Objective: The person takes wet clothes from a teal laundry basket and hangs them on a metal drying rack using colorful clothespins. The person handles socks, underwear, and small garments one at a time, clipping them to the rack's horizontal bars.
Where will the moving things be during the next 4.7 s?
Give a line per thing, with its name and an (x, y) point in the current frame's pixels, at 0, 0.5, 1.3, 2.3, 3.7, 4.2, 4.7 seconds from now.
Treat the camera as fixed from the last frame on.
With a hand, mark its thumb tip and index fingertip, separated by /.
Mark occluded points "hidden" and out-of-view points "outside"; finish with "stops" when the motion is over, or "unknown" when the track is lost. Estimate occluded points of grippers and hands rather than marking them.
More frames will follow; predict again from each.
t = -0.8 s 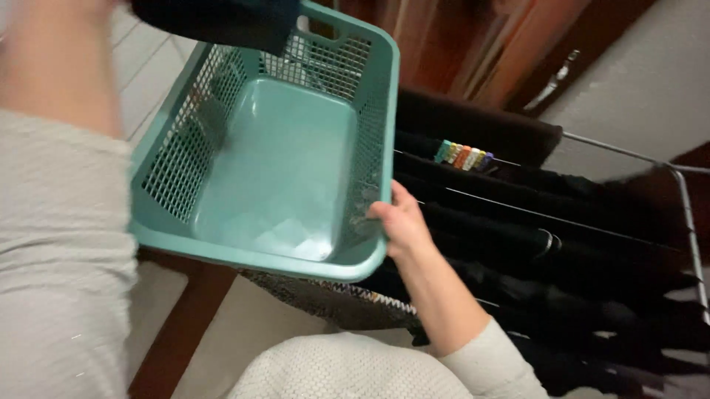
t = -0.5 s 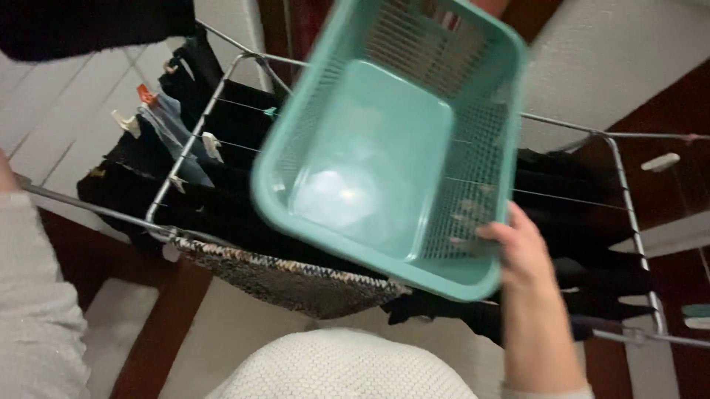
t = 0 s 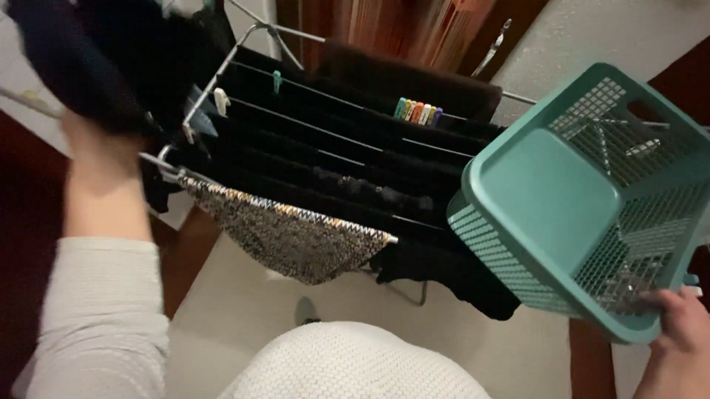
teal laundry basket: (582, 199) (524, 200) (272, 204) (272, 204) hidden hidden hidden
dark navy underwear: (98, 64) (222, 150) (98, 160) (55, 177) (88, 51) (106, 50) (114, 39)
left hand: (71, 61)/(96, 51) (188, 184)/(198, 171) (108, 183)/(112, 175) outside/(7, 139) (78, 159)/(76, 164) (88, 28)/(84, 22) (94, 37)/(96, 43)

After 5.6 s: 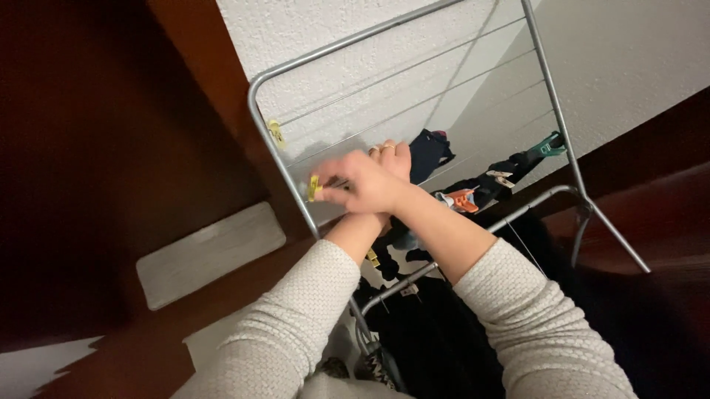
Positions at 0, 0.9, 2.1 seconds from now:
dark navy underwear: (422, 158) (414, 174) (423, 257)
yellow clothespin: (314, 188) (417, 147) hidden
left hand: (392, 150)/(399, 159) (387, 176)/(381, 173) outside
right hand: (313, 196)/(312, 181) (442, 156)/(437, 129) outside

